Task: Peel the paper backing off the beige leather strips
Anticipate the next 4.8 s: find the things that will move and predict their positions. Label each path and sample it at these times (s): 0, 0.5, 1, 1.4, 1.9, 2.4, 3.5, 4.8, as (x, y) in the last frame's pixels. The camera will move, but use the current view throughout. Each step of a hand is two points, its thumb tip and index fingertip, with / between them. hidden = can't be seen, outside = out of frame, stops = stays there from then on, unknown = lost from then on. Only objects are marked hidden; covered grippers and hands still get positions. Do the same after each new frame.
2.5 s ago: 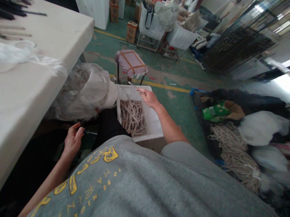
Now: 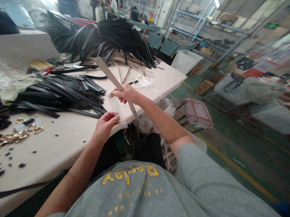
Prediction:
beige leather strips: (120, 88) (120, 89) (140, 130) (140, 134) (173, 137) (206, 166) (154, 148) (157, 148)
translucent backing strip: (114, 106) (118, 109) (127, 117) (129, 119) (164, 119) (188, 146) (143, 143) (142, 139)
left hand: (121, 116)/(117, 115) (128, 117)/(125, 120) (126, 113)/(127, 115) (130, 115)/(132, 118) (172, 130)/(168, 132) (205, 163)/(194, 159) (148, 146)/(147, 146) (145, 142)/(144, 142)
right hand: (110, 93)/(110, 97) (114, 87)/(115, 95) (135, 135)/(139, 148) (136, 140)/(139, 152) (172, 146)/(171, 152) unknown

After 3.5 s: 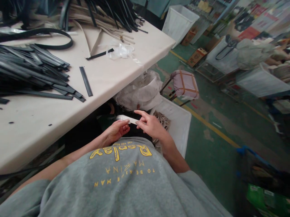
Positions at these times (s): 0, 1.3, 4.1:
beige leather strips: (133, 121) (136, 120) (168, 109)
right hand: (137, 122)/(133, 112) (140, 131)/(136, 123) (184, 99)/(175, 99)

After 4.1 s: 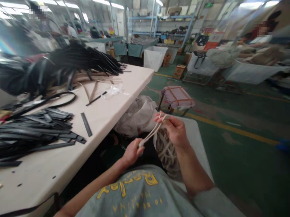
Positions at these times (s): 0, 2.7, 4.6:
beige leather strips: (153, 131) hidden (164, 124)
right hand: (163, 118)/(157, 120) (138, 136)/(137, 140) (161, 119)/(157, 119)

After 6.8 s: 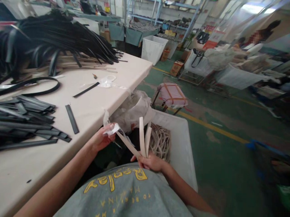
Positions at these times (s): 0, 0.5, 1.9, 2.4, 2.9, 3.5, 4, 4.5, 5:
beige leather strips: (143, 148) (130, 140) (118, 121) (138, 120) (129, 120) (125, 108) (115, 104) (124, 122) (141, 128)
translucent backing strip: (111, 128) (120, 144) (106, 115) (125, 129) (118, 133) (115, 137) (110, 134) (107, 139) (108, 129)
left hand: (114, 126)/(115, 128) (124, 142)/(124, 144) (107, 119)/(108, 120) unknown
right hand: (136, 157)/(132, 161) (132, 150)/(129, 153) (113, 137)/(118, 137) (129, 122)/(133, 123) (117, 132)/(120, 132) (111, 116)/(117, 119) (102, 111)/(108, 115) (123, 122)/(120, 131) (129, 141)/(132, 144)

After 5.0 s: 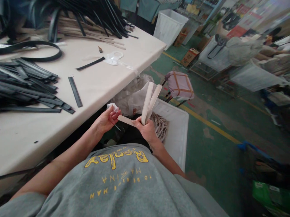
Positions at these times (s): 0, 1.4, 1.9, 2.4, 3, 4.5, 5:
beige leather strips: (146, 112) (130, 114) (140, 120) (147, 124) (139, 121) (147, 126) (137, 131)
translucent backing strip: (112, 108) (106, 114) (110, 118) (117, 118) hidden (122, 122) (129, 122)
left hand: (112, 106)/(114, 108) (118, 118)/(117, 118) (121, 119)/(120, 120) (125, 119)/(122, 120) (127, 121)/(124, 120) (126, 124)/(124, 124) (132, 122)/(134, 122)
right hand: (133, 122)/(135, 126) (128, 120)/(125, 111) (135, 122)/(132, 112) (141, 125)/(138, 116) (132, 126)/(130, 117) (137, 131)/(133, 129) (139, 129)/(135, 128)

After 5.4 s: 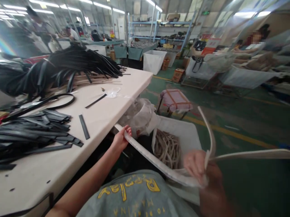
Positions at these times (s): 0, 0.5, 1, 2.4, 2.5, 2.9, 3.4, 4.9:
beige leather strips: (199, 172) (153, 127) (155, 125) (198, 127) (197, 127) (203, 131) (134, 129) (142, 121)
translucent backing strip: hidden hidden hidden hidden hidden (126, 94) (126, 94) (114, 114)
left hand: (127, 128)/(128, 127) (145, 149)/(146, 153) (144, 151)/(144, 157) (136, 138)/(134, 132) (133, 136)/(130, 130) (133, 132)/(132, 128) (117, 116)/(121, 114) (106, 112)/(106, 113)
right hand: (196, 161)/(193, 169) (151, 120)/(149, 125) (152, 120)/(146, 122) (192, 127)/(188, 124) (195, 129)/(191, 126) (207, 127)/(180, 130) (132, 133)/(130, 138) (136, 125)/(132, 127)

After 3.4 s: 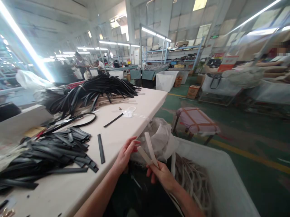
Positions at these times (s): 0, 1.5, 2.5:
beige leather strips: (152, 158) (159, 147) (124, 151)
translucent backing strip: (140, 116) (131, 139) (119, 169)
left hand: (134, 142)/(137, 139) (123, 135)/(123, 136) (126, 183)/(126, 183)
right hand: (150, 164)/(147, 169) (153, 152)/(148, 154) (118, 163)/(123, 167)

